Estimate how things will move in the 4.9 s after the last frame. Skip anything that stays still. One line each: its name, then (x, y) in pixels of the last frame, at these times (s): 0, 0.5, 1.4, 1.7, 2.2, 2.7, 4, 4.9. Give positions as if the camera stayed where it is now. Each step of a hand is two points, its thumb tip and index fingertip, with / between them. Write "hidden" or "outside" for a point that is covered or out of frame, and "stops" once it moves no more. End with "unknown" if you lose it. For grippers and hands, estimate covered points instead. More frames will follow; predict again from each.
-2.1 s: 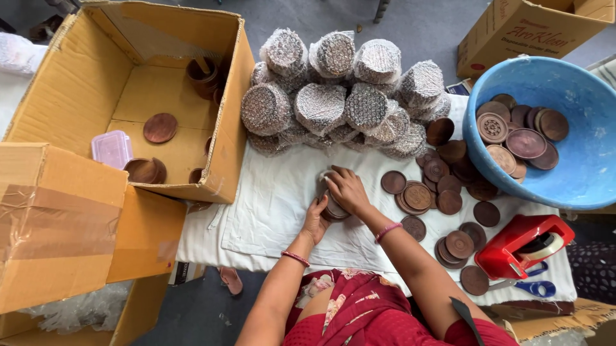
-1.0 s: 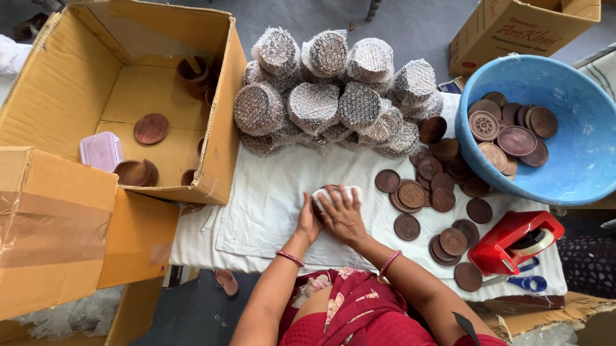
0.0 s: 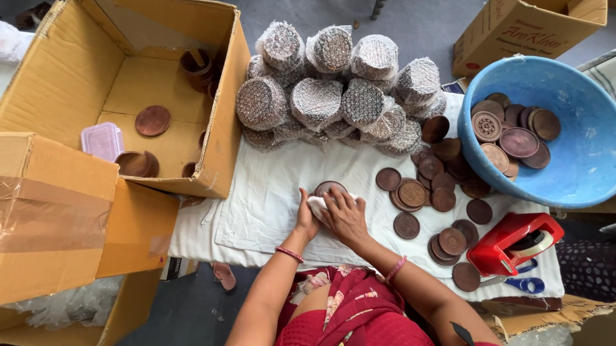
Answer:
round dark wooden coaster holder: (329, 197) (327, 203) (327, 204) (330, 197) (328, 172) (332, 178) stops
small white wiping cloth: (321, 205) (328, 175) (316, 185) (345, 187) (342, 173) (338, 168) (342, 175) (347, 177)
left hand: (300, 188)/(326, 191) (312, 192)/(323, 190) (314, 191)/(323, 187) (321, 191)/(324, 189) (311, 165)/(322, 161) (318, 161)/(330, 168) (321, 162)/(332, 166) (323, 164)/(332, 167)
right hand: (322, 214)/(325, 193) (331, 174)/(336, 159) (316, 181)/(322, 178) (347, 188)/(346, 184) (345, 158)/(342, 152) (338, 157)/(340, 153) (342, 178)/(348, 160) (351, 175)/(350, 161)

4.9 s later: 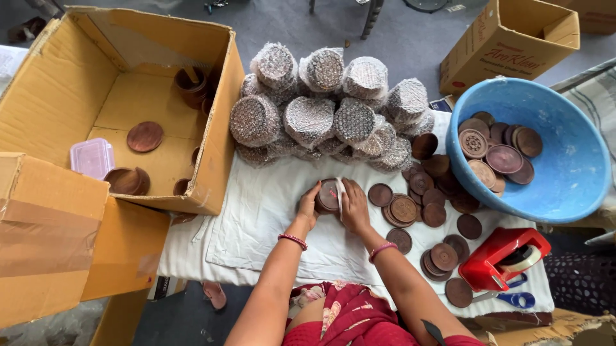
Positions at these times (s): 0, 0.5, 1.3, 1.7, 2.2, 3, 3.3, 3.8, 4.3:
round dark wooden coaster holder: (329, 196) (335, 205) (340, 187) (327, 197) (348, 189) (323, 208) (328, 200) stops
small white wiping cloth: (341, 195) (340, 195) (336, 223) (330, 238) (353, 184) (334, 207) (331, 205) (340, 189) (339, 201)
left hand: (318, 182)/(326, 184) (316, 183)/(343, 186) (311, 183)/(331, 178) (292, 186)/(314, 189) (344, 198)/(340, 187) (317, 187)/(336, 189) (315, 190)/(328, 181) (320, 187)/(329, 181) (316, 186)/(335, 187)
right hand: (345, 193)/(344, 179) (332, 209)/(333, 196) (343, 193)/(327, 186) (351, 195)/(337, 185) (342, 190)/(347, 188) (321, 231)/(331, 203) (321, 210)/(324, 213) (335, 187)/(334, 188) (321, 216)/(330, 199)

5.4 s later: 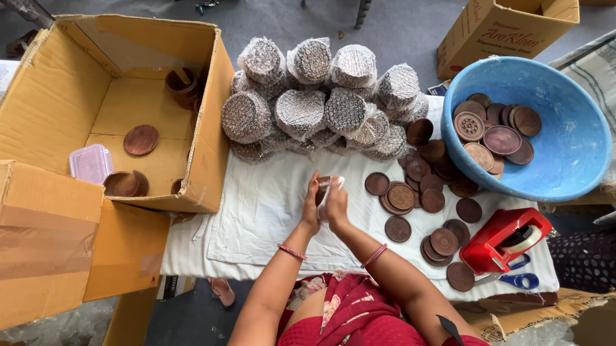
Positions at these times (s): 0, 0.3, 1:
left hand: (312, 182)/(318, 172) (314, 180)/(331, 175) (313, 180)/(311, 168)
right hand: (337, 178)/(323, 188) (311, 219)/(319, 206) (340, 183)/(335, 187)

